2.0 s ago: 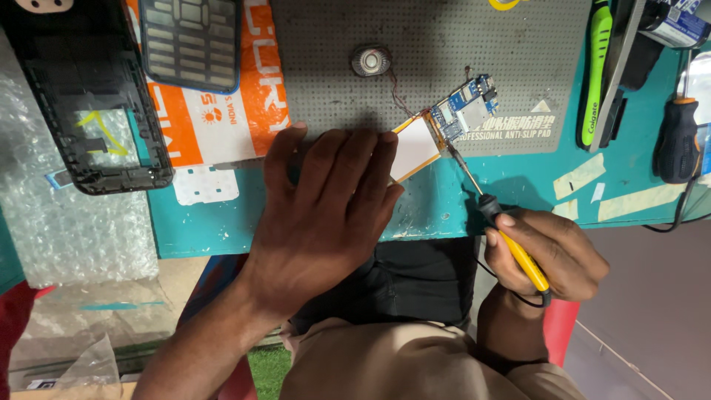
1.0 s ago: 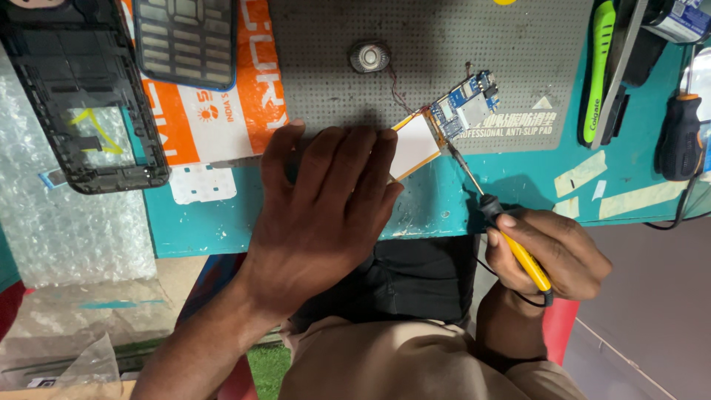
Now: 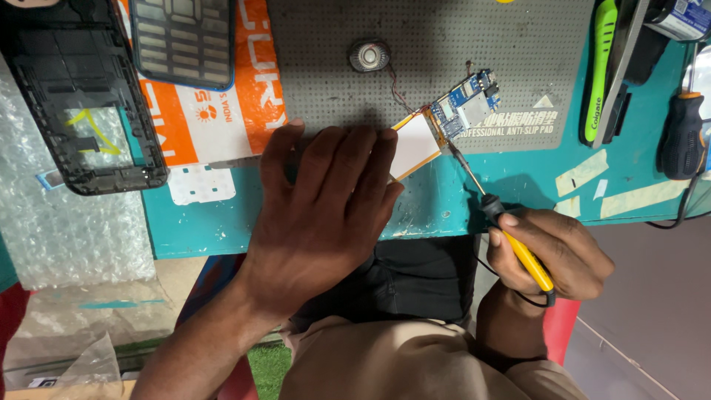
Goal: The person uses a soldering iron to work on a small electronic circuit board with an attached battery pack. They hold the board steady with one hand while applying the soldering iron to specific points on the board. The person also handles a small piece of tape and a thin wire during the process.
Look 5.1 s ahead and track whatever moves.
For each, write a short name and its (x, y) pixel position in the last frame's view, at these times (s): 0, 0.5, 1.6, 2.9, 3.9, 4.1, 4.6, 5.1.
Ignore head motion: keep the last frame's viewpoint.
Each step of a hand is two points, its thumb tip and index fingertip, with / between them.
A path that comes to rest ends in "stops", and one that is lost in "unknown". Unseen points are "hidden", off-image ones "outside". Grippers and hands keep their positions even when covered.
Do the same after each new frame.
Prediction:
yellow-handled soldering iron: (497, 214) (500, 215) (496, 211) (603, 270) (595, 255) (588, 244) (597, 217) (578, 206)
left hand: (395, 189)/(382, 138) (395, 187)/(382, 136) (395, 187)/(382, 138) (398, 187)/(385, 142) (407, 187)/(396, 133) (409, 190)/(397, 134) (413, 208)/(414, 168) (75, 369)/(57, 362)
right hand: (499, 216)/(510, 215) (502, 217)/(514, 215) (495, 214)/(511, 210) (628, 291)/(632, 259) (595, 281)/(615, 271) (577, 263)/(591, 260) (578, 231)/(597, 234) (561, 225)/(570, 218)

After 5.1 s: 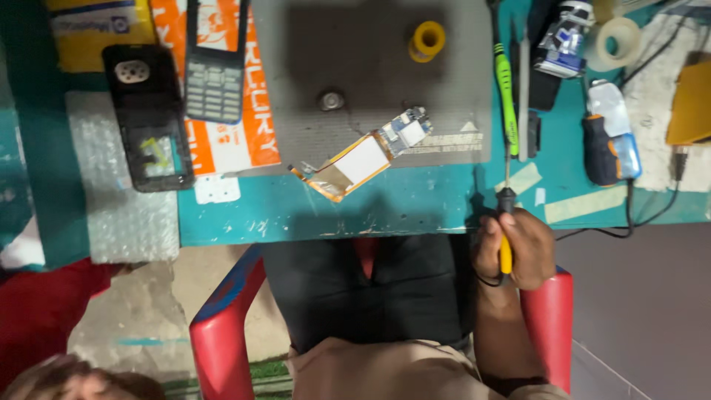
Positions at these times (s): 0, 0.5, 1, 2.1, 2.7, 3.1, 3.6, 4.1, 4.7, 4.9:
yellow-handled soldering iron: (507, 204) (480, 199) (466, 214) (409, 215) (413, 220) (424, 220) stops
left hand: (107, 336)/(95, 327) (1, 349)/(14, 348) (352, 280)/(352, 253) (405, 257)/(404, 210) (399, 268)/(403, 219) (393, 270)/(405, 222) (394, 271)/(406, 218) (394, 272)/(408, 220) (392, 271)/(408, 220) (380, 263)/(389, 236)
right hand: (498, 222)/(501, 215) (473, 216)/(481, 211) (449, 232)/(465, 229) (411, 232)/(405, 228) (409, 234)/(405, 228) (415, 230)/(414, 226) stops

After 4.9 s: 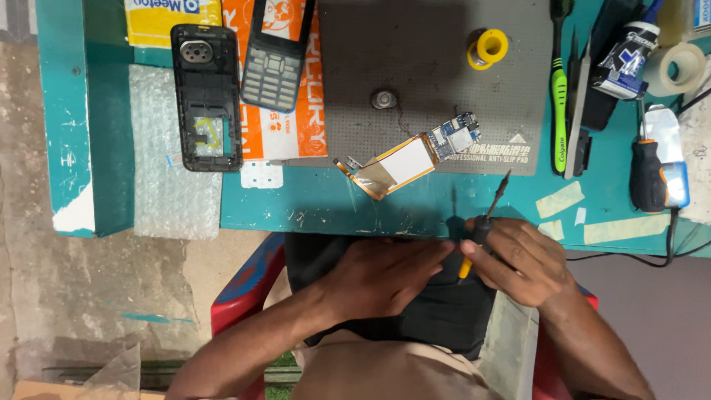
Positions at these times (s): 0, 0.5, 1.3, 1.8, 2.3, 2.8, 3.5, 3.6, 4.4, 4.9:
yellow-handled soldering iron: (480, 230) (484, 226) (485, 223) (484, 224) (484, 225) (484, 226) (476, 227) (474, 228) (473, 215) (472, 209)
circuit board with white battery pack and taped ribbon: (407, 162) (405, 160) (404, 159) (402, 163) (402, 163) (402, 164) (397, 167) (396, 167) (397, 156) (395, 152)
left hand: (431, 272)/(447, 246) (358, 204)/(354, 176) (348, 204)/(348, 191) (351, 196)/(342, 188) (333, 191)/(328, 184) (329, 181)/(329, 165) (328, 207)/(358, 181) (332, 209)/(356, 188) (350, 190)/(348, 168) (339, 183)/(345, 163)
right hand: (466, 241)/(467, 237) (463, 237)/(466, 234) (462, 237)/(465, 232) (464, 237)/(467, 233) (462, 238)/(467, 234) (462, 240)/(467, 235) (469, 244)/(467, 237) (467, 246)/(466, 237) (458, 236)/(465, 223) (455, 233)/(462, 218)

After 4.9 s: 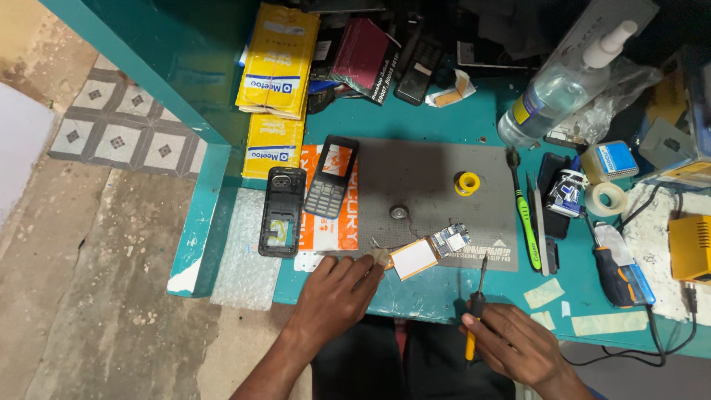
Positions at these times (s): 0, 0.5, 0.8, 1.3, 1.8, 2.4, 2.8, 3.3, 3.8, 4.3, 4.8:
yellow-handled soldering iron: (477, 306) (468, 306) (459, 316) (445, 326) (443, 318) (436, 310) (439, 311) (451, 313) (445, 311) (445, 309) (447, 317)
thin metal razor blade: hidden hidden hidden hidden hidden (229, 297) (229, 297) (277, 318) (321, 338) (338, 342) (427, 370)
left hand: (372, 279)/(377, 263) (416, 331)/(417, 311) (446, 368)/(443, 320) (442, 357)/(440, 345) (438, 348)/(445, 341) (413, 340)/(420, 342) (278, 321)/(285, 309) (325, 348)/(323, 328) (309, 333)/(315, 321) (326, 340)/(331, 323) (388, 342)/(399, 342)
right hand: (467, 330)/(468, 310) (467, 335)/(461, 313) (461, 342)/(451, 321) (444, 351)/(435, 333) (444, 353)/(436, 333) (385, 396)/(396, 348) outside/(334, 355) outside/(317, 364) (354, 377)/(333, 340) (363, 364)/(355, 341) (433, 373)/(433, 369)

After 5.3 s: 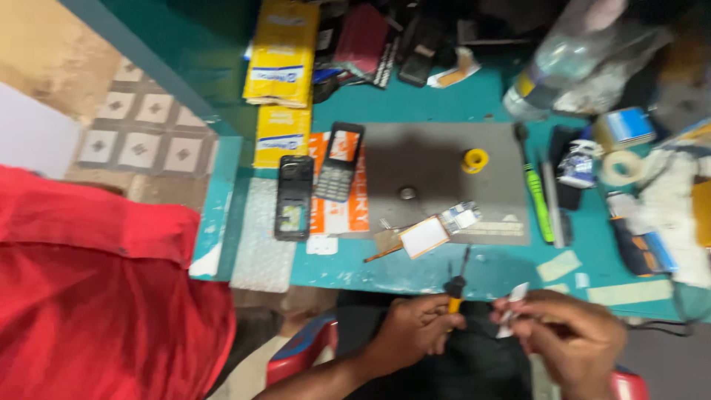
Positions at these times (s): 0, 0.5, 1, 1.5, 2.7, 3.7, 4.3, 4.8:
yellow-handled soldering iron: (455, 288) (456, 287) (456, 279) (463, 291) (460, 281) (458, 286) (462, 280) (469, 294)
thin metal razor blade: (512, 310) (513, 263) hidden hidden hidden hidden hidden (494, 253)
left hand: (460, 321)/(462, 320) (458, 316)/(464, 311) (460, 312)/(465, 303) (463, 322)/(464, 315) (462, 308)/(468, 311) (465, 309)/(468, 322) (468, 307)/(467, 310) (475, 319)/(472, 321)
right hand: (518, 316)/(519, 302) (520, 269)/(536, 247) (516, 267)/(516, 250) (512, 272)/(509, 260) (518, 265)/(517, 256) (514, 272)/(513, 262) (517, 259)/(521, 254) (507, 261)/(515, 255)

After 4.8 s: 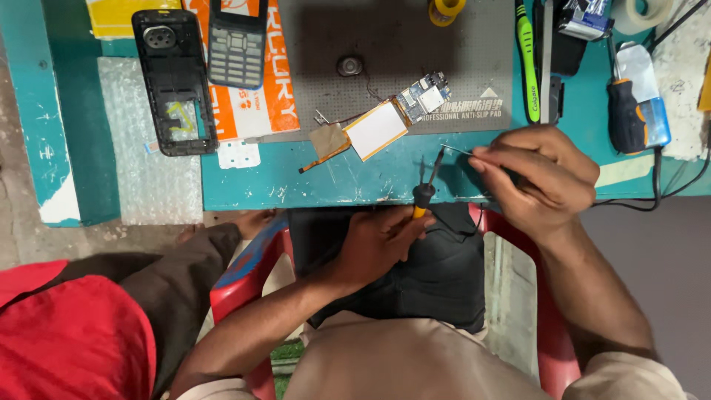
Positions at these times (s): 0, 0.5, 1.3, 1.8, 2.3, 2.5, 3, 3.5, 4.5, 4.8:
yellow-handled soldering iron: (422, 196) (429, 201) (422, 196) (420, 198) (417, 198) (415, 199) (415, 208) (421, 215) (416, 203) (420, 202)
thin metal razor blade: (458, 151) (469, 155) (464, 147) (453, 120) (441, 128) (443, 124) (448, 114) (449, 124) (450, 142) (447, 147)
left hand: (428, 225)/(424, 226) (432, 229)/(419, 221) (410, 219)/(425, 213) (411, 219)/(424, 227) (410, 219)/(422, 232) (408, 220)/(420, 235) (403, 226)/(415, 223) (408, 228)/(427, 237) (410, 220)/(428, 229) (410, 219)/(429, 229)
right hand: (474, 157)/(485, 149) (485, 158)/(497, 152) (481, 149)/(493, 142) (468, 129)/(478, 119) (458, 129)/(466, 119) (457, 137)/(463, 124) (470, 121)/(474, 111) (482, 127)/(485, 121) (465, 144)/(475, 136) (464, 145)/(473, 137)

